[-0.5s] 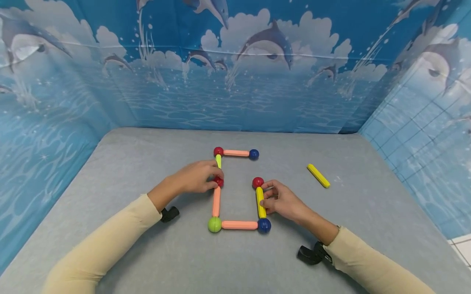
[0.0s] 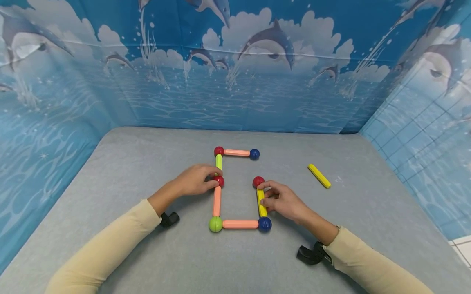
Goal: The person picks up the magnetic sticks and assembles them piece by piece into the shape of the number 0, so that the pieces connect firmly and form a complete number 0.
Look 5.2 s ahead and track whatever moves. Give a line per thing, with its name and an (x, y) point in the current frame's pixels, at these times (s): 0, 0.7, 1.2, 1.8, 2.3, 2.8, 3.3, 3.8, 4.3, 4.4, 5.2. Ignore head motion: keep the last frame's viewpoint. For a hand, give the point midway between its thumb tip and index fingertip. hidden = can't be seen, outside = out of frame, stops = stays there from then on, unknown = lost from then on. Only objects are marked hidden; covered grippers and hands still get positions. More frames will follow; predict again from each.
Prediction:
yellow magnetic stick: (319, 176) (319, 176) (319, 176) (319, 176) (317, 175) (312, 173) (292, 164) (274, 157) (261, 157) (260, 157) (258, 162)
right hand: (266, 196) (268, 192) (307, 168) (323, 173) (322, 171) (314, 167) (297, 156) (280, 150) (267, 150) (267, 150) (264, 154)

